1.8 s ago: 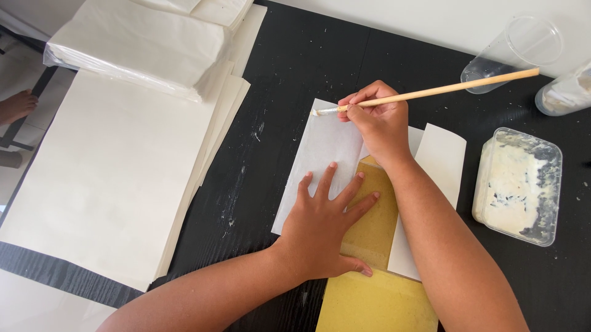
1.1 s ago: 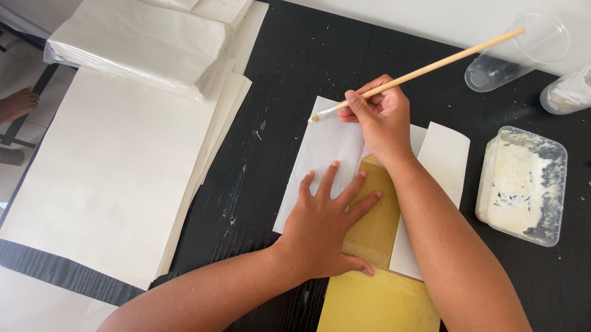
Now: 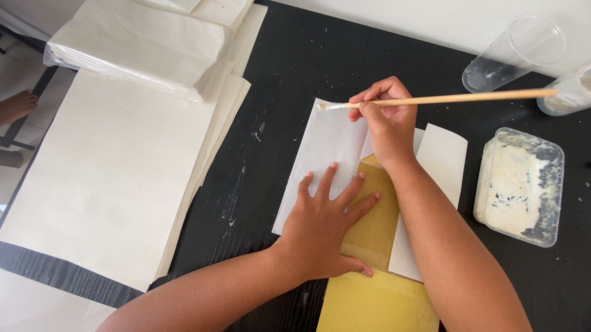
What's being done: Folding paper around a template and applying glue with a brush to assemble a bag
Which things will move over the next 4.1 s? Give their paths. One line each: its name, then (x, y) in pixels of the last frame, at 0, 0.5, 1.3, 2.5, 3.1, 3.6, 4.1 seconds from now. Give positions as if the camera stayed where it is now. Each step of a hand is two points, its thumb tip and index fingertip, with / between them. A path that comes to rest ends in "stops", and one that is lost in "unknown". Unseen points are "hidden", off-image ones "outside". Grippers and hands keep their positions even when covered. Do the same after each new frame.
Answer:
long wooden glue brush: (438, 99) (430, 100) (394, 127) outside outside outside outside
left hand: (374, 278)/(378, 195) (374, 279)/(378, 195) (372, 277)/(376, 197) (387, 298)/(408, 231) (389, 291)/(409, 247) stops
right hand: (362, 103)/(366, 102) (358, 100)/(363, 99) (328, 107)/(329, 98) (590, 190)/(590, 181) (576, 199)/(586, 190) (579, 204)/(588, 200) (565, 203)/(571, 198)

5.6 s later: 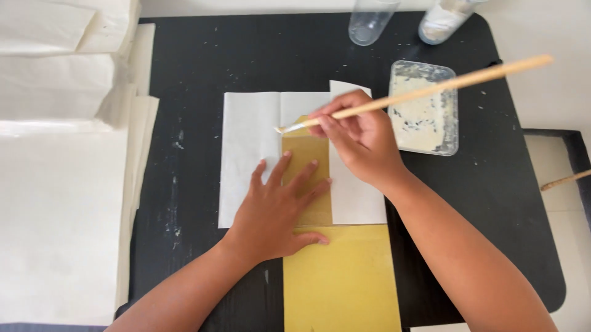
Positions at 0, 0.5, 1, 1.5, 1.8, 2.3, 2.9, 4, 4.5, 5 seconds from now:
long wooden glue brush: (413, 94) (301, 52) (302, 66) (308, 72) (303, 75) (305, 79) (303, 69) (457, 131) (430, 123) (447, 82)
left hand: (330, 244)/(328, 183) (328, 244)/(326, 182) (328, 245)/(326, 182) (328, 245)/(326, 182) (328, 244)/(325, 182) (327, 245)/(325, 182) (327, 245)/(325, 182) (329, 245)/(326, 185) (325, 222)/(329, 174) (329, 234)/(328, 189)
right hand: (321, 120)/(323, 116) (245, 85)/(248, 85) (247, 89)/(251, 90) (249, 82)/(253, 82) (244, 102)/(249, 102) (250, 86)/(251, 86) (245, 95)/(248, 92) (409, 89)/(397, 81) (457, 109)/(436, 84) (385, 125)/(397, 97)

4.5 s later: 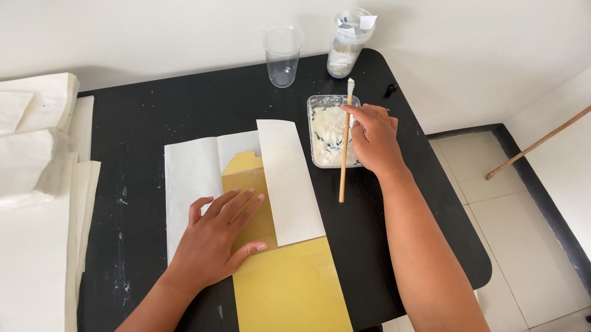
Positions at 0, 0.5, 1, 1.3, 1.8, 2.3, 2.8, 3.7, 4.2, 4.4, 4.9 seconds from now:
long wooden glue brush: (346, 140) (342, 107) (358, 134) stops
white folded paper sheet: (214, 180) (214, 180) (214, 180) (220, 190) (210, 171) (220, 203) (220, 194) (265, 182) (263, 179) (265, 181) (268, 183)
left hand: (265, 244)/(260, 199) (272, 254)/(267, 214) (270, 253)/(266, 214) (269, 253)/(266, 214) (252, 215)/(243, 186) (225, 138)/(208, 133) (166, 134)/(161, 146) (235, 245)/(230, 205) (242, 241)/(239, 201) (249, 240)/(248, 200) (290, 255)/(281, 214)
right hand: (360, 126)/(341, 109) (302, 149)/(307, 125) (311, 151)/(310, 132) (268, 177)/(269, 148) (260, 180)/(268, 148) (262, 180)/(268, 147) (263, 180)/(267, 146) (272, 170)/(267, 148) (276, 170)/(271, 143) (278, 169)/(273, 139) (277, 172)/(273, 139)

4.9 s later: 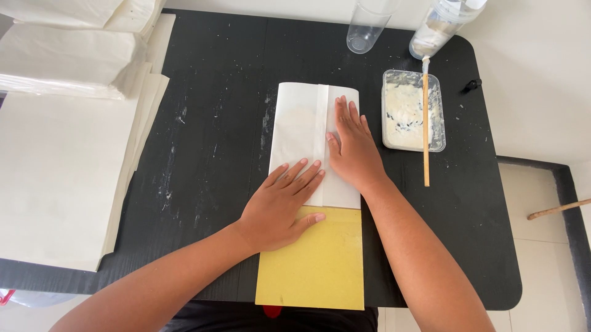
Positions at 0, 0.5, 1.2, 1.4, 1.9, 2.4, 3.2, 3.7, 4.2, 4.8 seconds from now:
left hand: (324, 215)/(324, 175) (324, 209)/(325, 168) (334, 121)/(334, 96) (329, 169)/(335, 137) (320, 201)/(326, 163) (334, 133)/(333, 100) (319, 157)/(326, 129) (327, 154)/(335, 119) (320, 226)/(327, 186) (338, 136)/(335, 96)

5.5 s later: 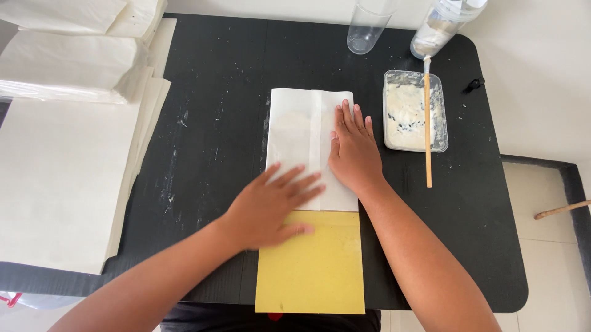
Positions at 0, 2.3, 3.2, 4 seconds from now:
left hand: (314, 232)/(323, 187) outside (328, 134)/(327, 104) (296, 132)/(287, 121)
right hand: (334, 134)/(337, 109) (334, 134)/(338, 111) (332, 133)/(336, 111) (327, 133)/(334, 126)

